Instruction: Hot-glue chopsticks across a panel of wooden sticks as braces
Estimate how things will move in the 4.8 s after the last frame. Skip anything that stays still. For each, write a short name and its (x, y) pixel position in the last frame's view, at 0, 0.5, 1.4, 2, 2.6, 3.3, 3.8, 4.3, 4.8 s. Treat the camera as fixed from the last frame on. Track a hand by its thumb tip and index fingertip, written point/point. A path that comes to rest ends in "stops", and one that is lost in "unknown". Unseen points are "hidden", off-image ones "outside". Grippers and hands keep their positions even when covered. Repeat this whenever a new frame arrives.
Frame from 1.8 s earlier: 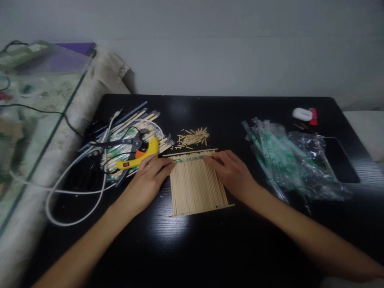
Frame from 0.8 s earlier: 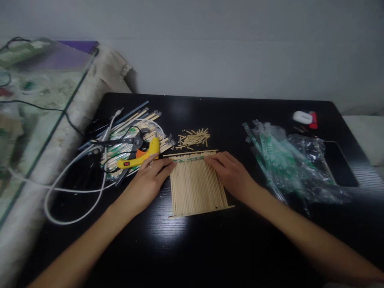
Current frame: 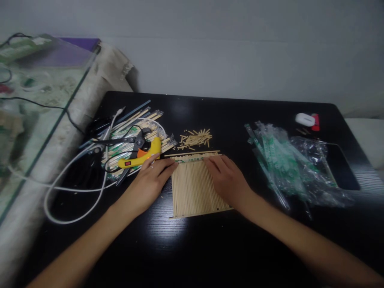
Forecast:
left hand: (166, 174)/(179, 164) (166, 174)/(178, 165) (167, 175)/(180, 166) (167, 175)/(179, 167) (164, 172)/(179, 167) (169, 171)/(179, 168) (170, 170)/(184, 162) (175, 165)/(185, 157) (176, 172)/(188, 167)
right hand: (213, 168)/(202, 160) (191, 182)/(202, 161) (178, 178)/(192, 157) (173, 177)/(192, 157) (173, 178)/(193, 159) (173, 178)/(192, 160) (173, 178)/(191, 156) stops

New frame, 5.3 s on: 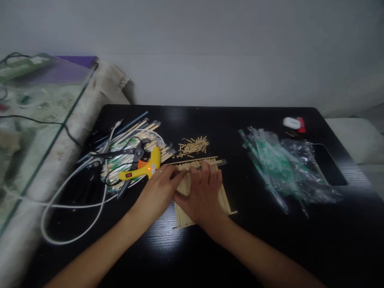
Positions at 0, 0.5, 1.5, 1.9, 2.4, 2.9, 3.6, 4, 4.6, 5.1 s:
left hand: (175, 182)/(188, 173) (175, 180)/(187, 171) (168, 183)/(178, 176) (170, 182)/(178, 175) (169, 182)/(178, 175) (174, 173)/(183, 166) (183, 172)/(192, 165) (182, 172)/(191, 165) (139, 178)/(144, 162) (143, 174)/(141, 161)
right hand: (174, 186)/(190, 169) (172, 186)/(188, 171) (172, 186)/(187, 170) (173, 186)/(187, 170) (173, 186)/(187, 171) (172, 186)/(187, 171) stops

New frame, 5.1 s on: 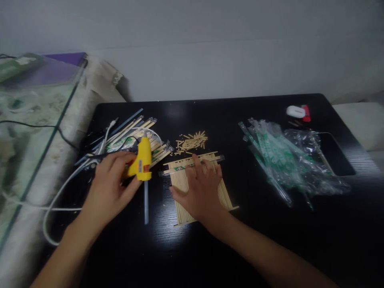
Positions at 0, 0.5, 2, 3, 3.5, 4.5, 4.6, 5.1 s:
yellow hot glue gun: (142, 161) (139, 164) (148, 163) (156, 160) (160, 159) (169, 157) stops
left hand: (140, 174)/(137, 160) (146, 173)/(132, 181) (154, 170)/(135, 183) (162, 167)/(140, 181) (167, 165)/(145, 180) (174, 163)/(154, 176) (174, 163)/(157, 175) (174, 163)/(159, 174)

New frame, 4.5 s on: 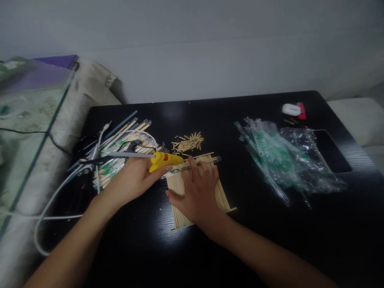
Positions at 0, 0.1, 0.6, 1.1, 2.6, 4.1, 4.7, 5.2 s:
yellow hot glue gun: (164, 160) (163, 160) (163, 161) (163, 160) (152, 161) (141, 161) (142, 162) (150, 162)
left hand: (169, 166)/(149, 180) (169, 166)/(152, 179) (169, 166)/(155, 178) (170, 166)/(154, 179) (160, 167)/(135, 182) (148, 170)/(123, 181) (150, 170)/(125, 183) (157, 169)/(136, 182)

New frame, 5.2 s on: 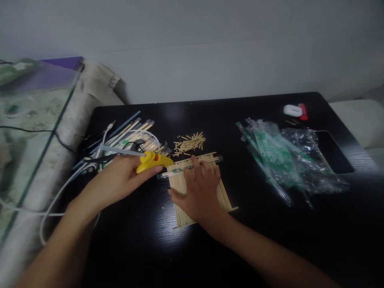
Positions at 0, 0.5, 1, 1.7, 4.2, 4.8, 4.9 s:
yellow hot glue gun: (153, 161) (165, 155) (167, 153) (157, 153) (157, 162) (167, 159) (168, 160)
left hand: (160, 167)/(139, 180) (172, 162)/(148, 175) (173, 160)/(156, 171) (163, 161)/(157, 168) (161, 169)/(154, 173) (173, 165)/(166, 172) (173, 165)/(167, 170)

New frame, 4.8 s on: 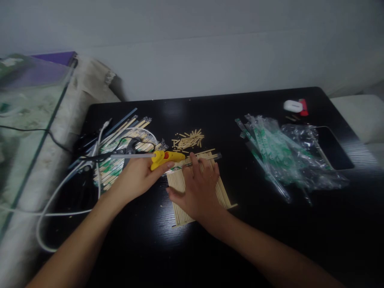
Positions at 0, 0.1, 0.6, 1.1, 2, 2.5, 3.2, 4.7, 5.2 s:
left hand: (171, 163)/(164, 170) (171, 163)/(165, 168) (173, 162)/(168, 163) (172, 163)/(165, 168) (171, 163)/(162, 170) (168, 162)/(158, 171) (173, 164)/(169, 167) stops

